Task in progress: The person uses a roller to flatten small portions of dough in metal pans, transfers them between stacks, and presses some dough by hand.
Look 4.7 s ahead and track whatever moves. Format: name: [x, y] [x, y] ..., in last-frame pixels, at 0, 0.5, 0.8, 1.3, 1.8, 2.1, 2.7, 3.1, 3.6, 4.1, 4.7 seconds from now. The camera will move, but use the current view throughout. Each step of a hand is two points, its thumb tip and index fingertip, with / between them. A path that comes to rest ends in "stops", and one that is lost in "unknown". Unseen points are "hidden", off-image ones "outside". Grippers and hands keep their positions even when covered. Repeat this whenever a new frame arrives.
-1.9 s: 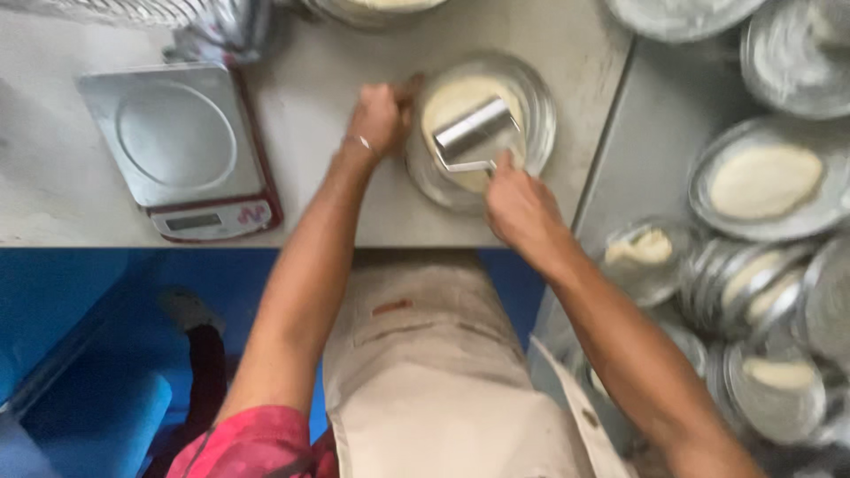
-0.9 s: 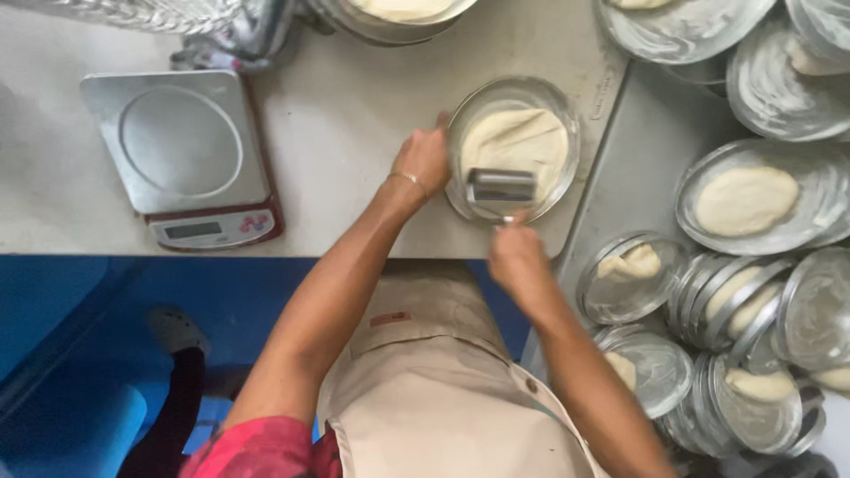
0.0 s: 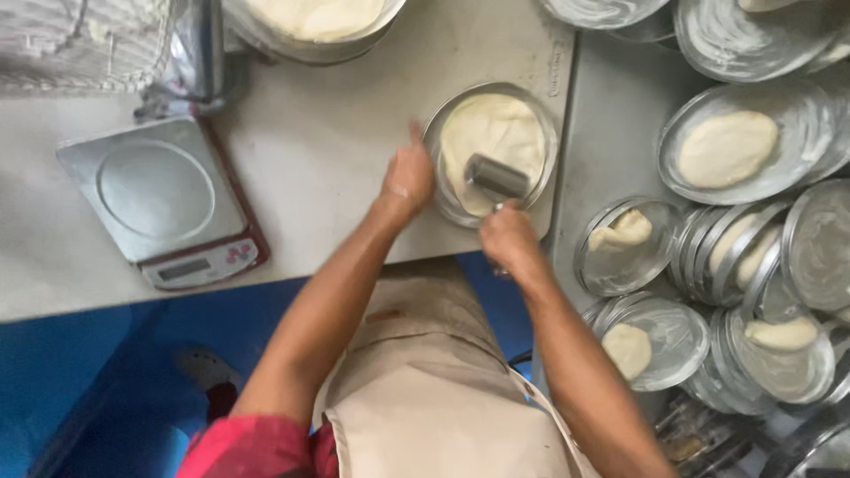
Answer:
steel hand roller: [497, 179] [468, 226] [484, 215] [461, 221] [519, 209] [546, 184] [566, 168] [585, 186] [552, 196] [500, 195] [542, 245]
round metal pan: [491, 154] [483, 171] [485, 176] [478, 173] [474, 159] outside outside stops
pale dough portion: [491, 149] [491, 149] [491, 149] [491, 149] [477, 159] outside outside stops
round metal pan: [604, 7] [604, 7] [604, 7] [604, 7] [604, 7] [604, 7] [604, 7] outside [421, 155] [409, 168] [409, 168]
pale dough portion: outside outside outside outside outside outside outside outside [412, 134] [393, 177] [492, 272]
left hand: [419, 161]/[408, 122] [422, 147]/[425, 127] [429, 147]/[429, 121] [419, 160]/[427, 136] [415, 136]/[425, 116] [314, 41]/[300, 9] outside [481, 26]/outside [351, 176]/[329, 147] [393, 135]/[411, 106] [419, 230]/[427, 198]
right hand: [482, 224]/[488, 230] [464, 255]/[476, 254] [465, 240]/[471, 244] [481, 250]/[484, 251] [526, 250]/[538, 244] [542, 226]/[547, 225] [561, 212]/[567, 207] [579, 225]/[586, 218] [538, 232]/[542, 240] [468, 230]/[479, 232] [513, 274]/[517, 282]

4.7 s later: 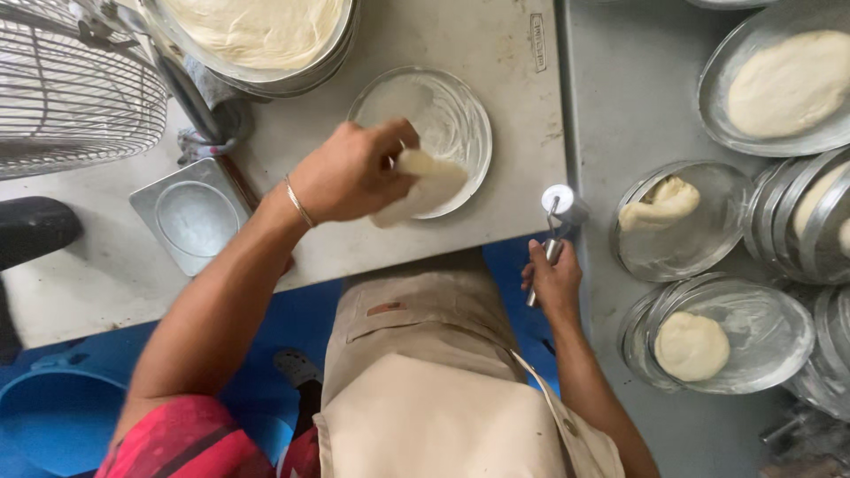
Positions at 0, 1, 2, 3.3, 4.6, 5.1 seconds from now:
steel hand roller: [563, 208] [496, 199] [485, 199] [453, 213] [458, 240] [484, 173]
round metal pan: [420, 141] [420, 141] [420, 141] [435, 159] [454, 182] [467, 181]
pale dough portion: [420, 186] [316, 150] [230, 222] stops
left hand: [402, 185]/[408, 153] [379, 138]/[375, 134] [326, 291]/[321, 280] [366, 140]/[369, 140] [381, 144]/[388, 148] [390, 182]/[391, 157]
right hand: [533, 242]/[540, 250] [490, 245]/[505, 241] [486, 248]/[504, 238] [454, 237]/[467, 220] [460, 268]/[482, 259] [482, 230]/[510, 213]

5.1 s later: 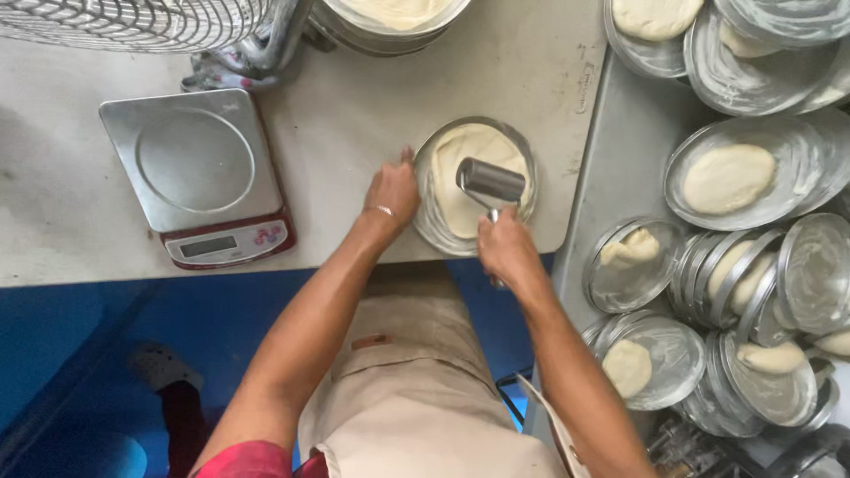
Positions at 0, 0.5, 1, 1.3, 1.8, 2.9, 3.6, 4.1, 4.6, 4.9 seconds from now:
steel hand roller: [491, 182] [462, 252] [481, 185] [502, 241] [555, 181] [595, 206] [486, 219] [543, 285] [513, 304] [526, 325]
round metal pan: [474, 186] [471, 198] [483, 180] [480, 191] [485, 111] [512, 53] stops
pale dough portion: [477, 177] [477, 177] [477, 177] [477, 177] [542, 91] [509, 53] stops
round metal pan: [790, 12] [790, 12] [790, 12] [790, 12] [790, 12] [798, 10] [498, 211] stops
pale dough ball: hidden hidden hidden hidden hidden outside [398, 140] [451, 195] [430, 224] [477, 192]
left hand: [403, 173]/[405, 148] [416, 169]/[421, 149] [417, 176]/[420, 157] [414, 177]/[417, 160] [400, 121]/[397, 113] [618, 59]/outside [395, 143]/[367, 140] [427, 186]/[422, 158] [435, 198]/[422, 154] [448, 167]/[440, 125]
right hand: [483, 233]/[506, 222] [459, 263]/[470, 257] [494, 228]/[507, 219] [530, 263]/[532, 251] [582, 219]/[587, 213] [594, 243]/[599, 233] [485, 260]/[495, 252] [524, 322]/[527, 327] [506, 341]/[515, 339] [516, 363]/[521, 349]

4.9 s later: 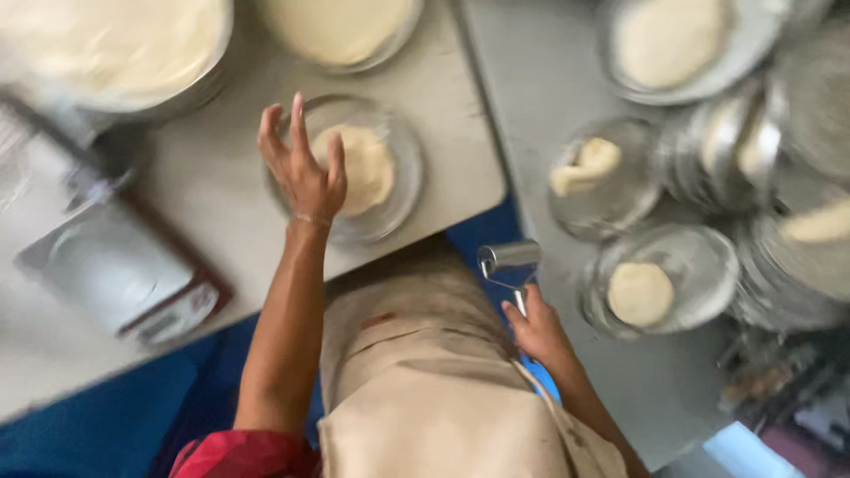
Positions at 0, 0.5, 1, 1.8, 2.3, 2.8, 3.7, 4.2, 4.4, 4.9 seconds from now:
steel hand roller: [509, 259] [410, 196] [384, 172] [400, 161] [407, 216] [429, 142] [439, 170] [414, 141] [411, 139] [416, 160]
round metal pan: [348, 169] [331, 166] [324, 152] [355, 165] [373, 162] [395, 136] [382, 139] [388, 151] [385, 148] [414, 108]
left hand: [328, 136]/[290, 98] [280, 121]/[285, 123] [275, 140]/[272, 111] [291, 151]/[294, 121] [311, 161]/[312, 148] [339, 168]/[341, 163] [318, 149]/[315, 134] [317, 153]/[315, 133] [315, 152]/[312, 131] [341, 136]/[334, 113]
right hand: [505, 303]/[514, 285] [444, 230]/[445, 193] [406, 221]/[407, 185] [421, 212]/[436, 219] [412, 246]/[428, 236] [419, 187]/[420, 200] [459, 189]/[459, 175] [456, 157]/[449, 135] [459, 138]/[446, 116] [431, 195]/[437, 173]

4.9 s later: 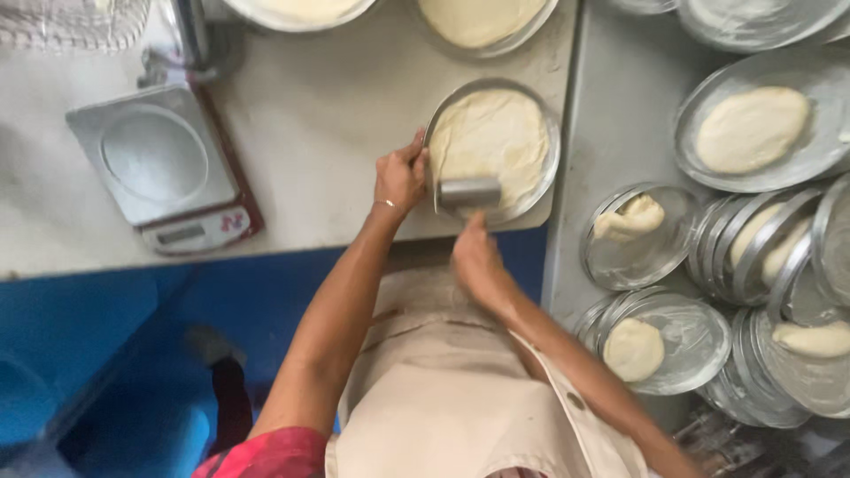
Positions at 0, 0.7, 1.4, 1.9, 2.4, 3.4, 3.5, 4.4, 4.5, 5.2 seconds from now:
steel hand roller: [469, 195] [580, 193] [736, 73] [746, 113] [672, 162] [530, 174] [530, 174] [536, 175] stops
round metal pan: [493, 151] [506, 108] [500, 54] stops
pale dough ball: [490, 149] [500, 110] [500, 53] stops
round metal pan: outside outside outside outside [525, 153] [468, 170] stops
pale dough portion: outside outside outside outside [506, 132] [450, 143] [461, 141] [477, 174] [483, 173] [481, 168]
left hand: [422, 154]/[422, 132] [440, 136]/[435, 101] outside outside [428, 184]/[405, 148] [438, 189]/[449, 162] [441, 173]/[447, 153] [472, 195]/[475, 154] [467, 194]/[477, 152] [494, 200]/[502, 159]
right hand: [473, 231]/[483, 212] [577, 245]/[589, 235] [684, 112]/[686, 119] [691, 144]/[692, 152] [630, 195]/[634, 202] [494, 207]/[506, 206] [496, 208]/[508, 206] [501, 208]/[513, 207] [503, 208]/[515, 206] [504, 215]/[516, 206]

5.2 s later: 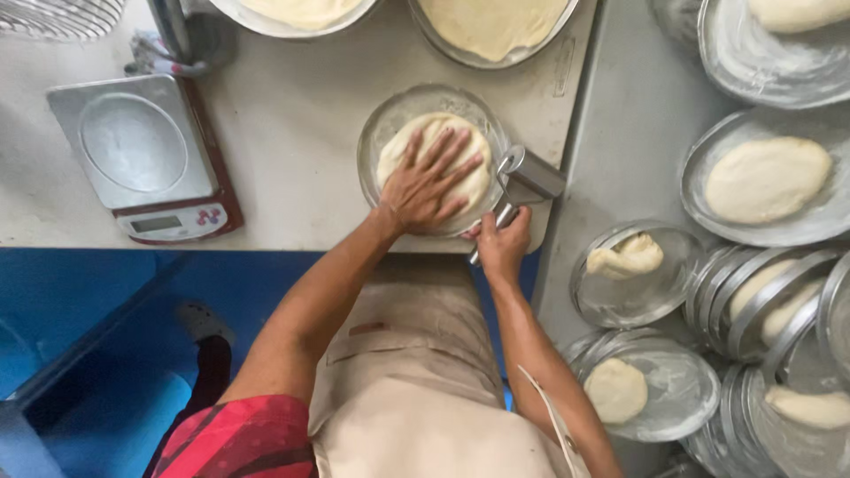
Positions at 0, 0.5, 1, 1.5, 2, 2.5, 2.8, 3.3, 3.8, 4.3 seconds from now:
steel hand roller: [531, 174] [548, 189] [477, 222] [470, 220] [495, 195] [470, 260] [459, 241] [502, 151] [482, 209] [521, 224]
round metal pan: [434, 159] [434, 159] [434, 156] [449, 182] [457, 194] [463, 209] [459, 196] [466, 183] [456, 176] [454, 187]
pale dough portion: [434, 162] [394, 187] stops
left hand: [472, 197]/[486, 153] [350, 293]/[346, 309] [408, 96]/[430, 83] [418, 128]/[423, 125] [408, 147]/[420, 129] [428, 143]/[431, 147] [420, 144]/[428, 140] [425, 154]/[434, 140] [425, 143]/[432, 139] [416, 150]/[426, 141]
right hand: [487, 214]/[503, 206] [524, 237]/[541, 228] [481, 258]/[495, 261] [455, 252]/[475, 233] [493, 239]/[502, 250] [466, 281]/[479, 284] [447, 270]/[458, 270] [484, 200]/[498, 204] [477, 256]/[507, 221] [549, 237]/[556, 241]

